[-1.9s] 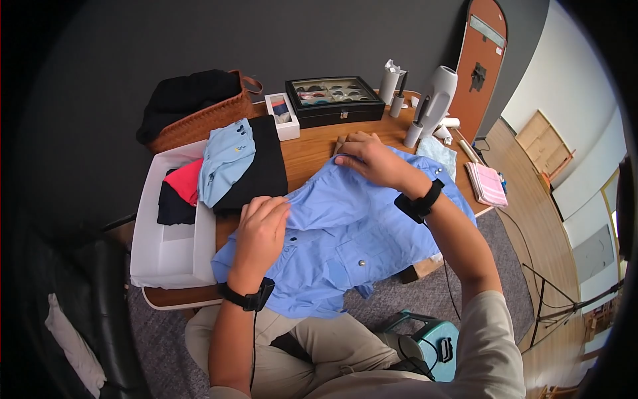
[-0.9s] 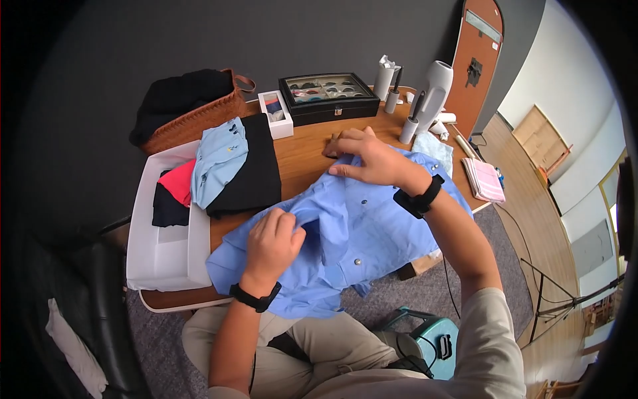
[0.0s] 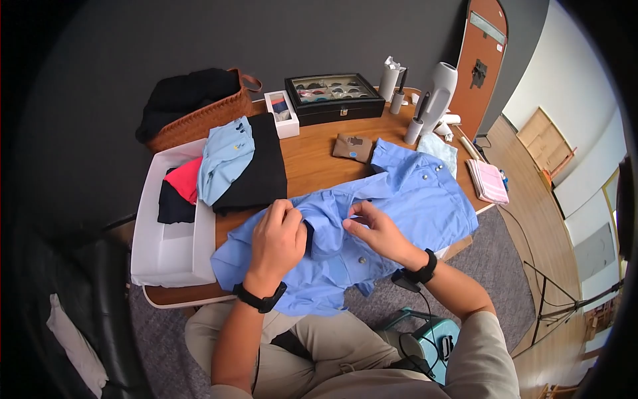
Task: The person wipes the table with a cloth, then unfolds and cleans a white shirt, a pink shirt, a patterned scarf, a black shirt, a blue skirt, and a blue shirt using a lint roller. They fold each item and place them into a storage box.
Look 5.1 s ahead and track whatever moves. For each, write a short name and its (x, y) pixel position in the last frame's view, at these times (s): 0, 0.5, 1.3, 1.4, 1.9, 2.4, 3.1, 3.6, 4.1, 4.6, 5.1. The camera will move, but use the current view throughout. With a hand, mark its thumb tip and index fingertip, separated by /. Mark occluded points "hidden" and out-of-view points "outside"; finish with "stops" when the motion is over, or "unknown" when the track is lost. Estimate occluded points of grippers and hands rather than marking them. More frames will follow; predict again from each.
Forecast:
left hand: (298, 220)/(296, 219) (304, 245)/(306, 243) (314, 252)/(315, 250) (312, 250)/(312, 247) (311, 250)/(322, 235) (312, 237)/(319, 225) (299, 242)/(302, 203) (279, 225)/(289, 198) (279, 226)/(286, 216) (283, 228)/(282, 231) (280, 233)/(285, 232)
right hand: (346, 221)/(349, 219) (366, 192)/(365, 197) (369, 229)/(370, 224) (372, 233)/(368, 223) (370, 225)/(352, 209) (373, 210)/(356, 194) (370, 198)/(351, 173) (381, 231)/(351, 181) (377, 212)/(353, 169) (384, 230)/(386, 211) (388, 227)/(384, 207)

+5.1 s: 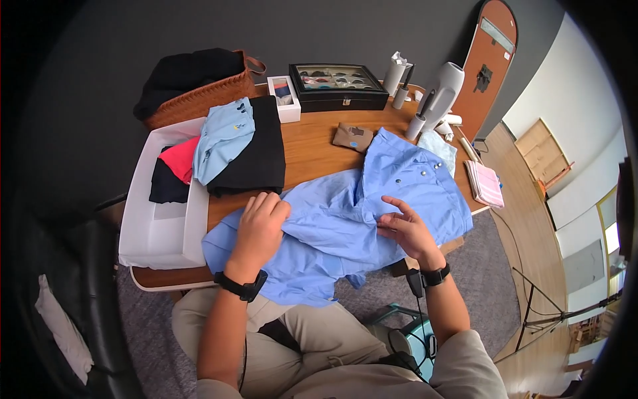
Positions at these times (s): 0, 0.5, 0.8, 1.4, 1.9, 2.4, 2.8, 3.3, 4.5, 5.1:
blue button-up shirt: (342, 224) (341, 225) (341, 226) (341, 224) (342, 224) (343, 223) (343, 222) (347, 219) (339, 209) (341, 215)
left hand: (276, 217)/(282, 216) (274, 218)/(278, 219) (274, 218)/(278, 218) (272, 220)/(284, 212) (275, 216)/(278, 216) (270, 214)/(279, 201) (267, 210)/(273, 199) (284, 268)/(284, 257) (287, 278)/(283, 254) (292, 286)/(284, 254)
right hand: (386, 219)/(383, 199) (377, 224)/(378, 197) (377, 216)/(376, 195) (369, 215)/(367, 198) (398, 198)/(387, 178) (410, 213)/(399, 193) (419, 206)/(412, 173) (382, 238)/(385, 210) (377, 234)/(377, 218) (377, 234)/(378, 219)

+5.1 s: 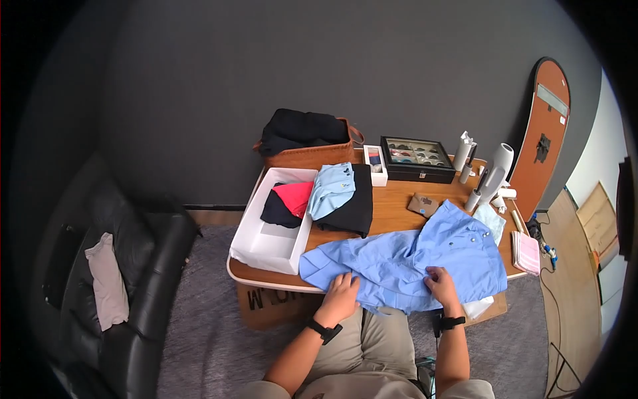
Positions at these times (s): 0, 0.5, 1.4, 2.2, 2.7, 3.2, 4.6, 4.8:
blue button-up shirt: (404, 266) (419, 258) stops
small light blue printed garment: (332, 190) (332, 190) (338, 176) (336, 185) (338, 183) (276, 175) (302, 177) (307, 179)
left hand: (357, 302)/(358, 278) (349, 293)/(348, 277) (349, 205)/(336, 182) (336, 185)/(326, 184) (333, 175)/(328, 168) (273, 170)/(271, 161) (306, 198)/(305, 188) (345, 211)/(344, 191)
right hand: (426, 279)/(429, 269) (428, 250)/(426, 247) (367, 194)/(365, 197) (373, 198)/(367, 199) stops

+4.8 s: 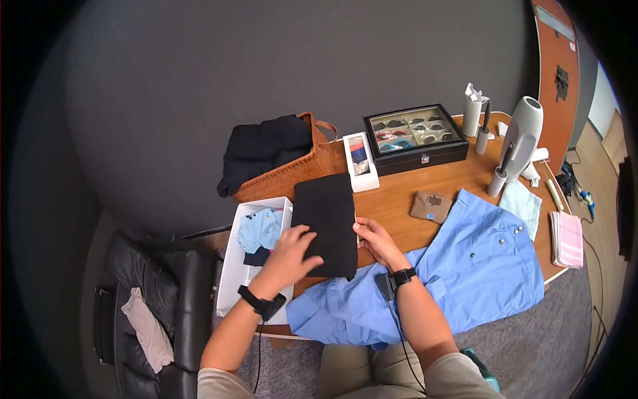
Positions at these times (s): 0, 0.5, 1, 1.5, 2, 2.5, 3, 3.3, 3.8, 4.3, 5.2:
folded black shirt: (325, 225) (327, 226) (329, 225) (335, 226) (342, 249) (299, 280) (216, 272) (206, 277) (217, 277) (238, 279) (229, 281)
left hand: (315, 259)/(310, 232) (320, 250)/(296, 224) (307, 222)/(303, 229) (312, 231)/(305, 225) (323, 242)/(334, 240) (306, 267)/(314, 247) (219, 262)/(220, 246) (210, 269)/(212, 248) (224, 273)/(230, 254) (250, 304)/(242, 274) (297, 241)/(285, 233)
right hand: (356, 224)/(351, 221) (354, 229)/(353, 220) (356, 227)/(352, 218) (357, 235)/(348, 218) (371, 256)/(351, 228) (381, 272)/(350, 238) (376, 267)/(344, 237) (372, 267)/(341, 239) (370, 268)/(340, 241) (369, 269)/(339, 243) (364, 230)/(355, 226)

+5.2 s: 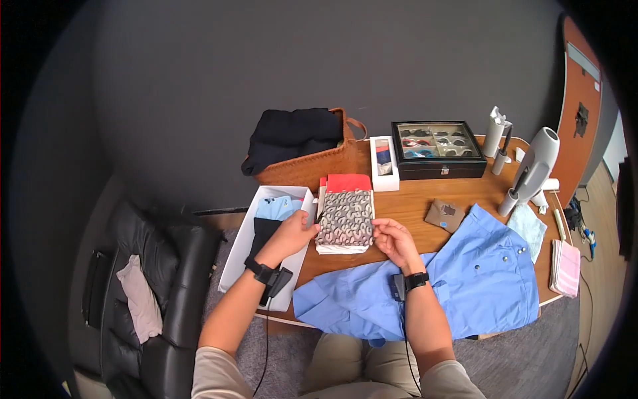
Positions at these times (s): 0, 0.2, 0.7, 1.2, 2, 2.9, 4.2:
patterned scarf with red border: (346, 211) (348, 210) (352, 211) (357, 232) (248, 263) (251, 267) (258, 270)
folded pale pink shirt: (341, 248) (341, 248) (341, 248) (341, 248) (341, 248) (341, 248) (349, 217)
left hand: (318, 228)/(305, 218) (334, 224)/(315, 209) (344, 234)/(335, 218) (345, 233)/(356, 229) (241, 269)/(243, 261) (269, 285)/(274, 266) (340, 245)/(339, 229)
right hand: (383, 226)/(374, 221) (379, 226)/(375, 217) (366, 230)/(364, 230) (385, 250)/(371, 235) (382, 249)/(358, 242) (381, 250)/(357, 243) (383, 227)/(376, 220)

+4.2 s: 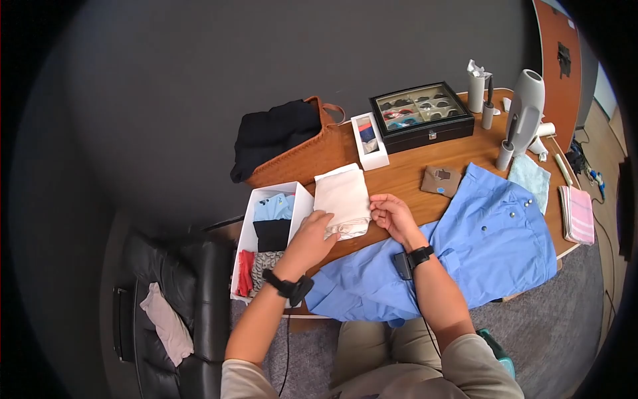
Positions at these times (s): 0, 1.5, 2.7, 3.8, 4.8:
folded pale pink shirt: (342, 201) (354, 201) (255, 272) (263, 270) (264, 274)
left hand: (334, 232)/(331, 216) (330, 210)/(342, 209) (251, 275)/(258, 268) (239, 291)/(250, 271) (274, 306)/(277, 260)
right hand: (377, 205)/(369, 199) (376, 204)/(372, 187) (374, 214)/(359, 208) stops

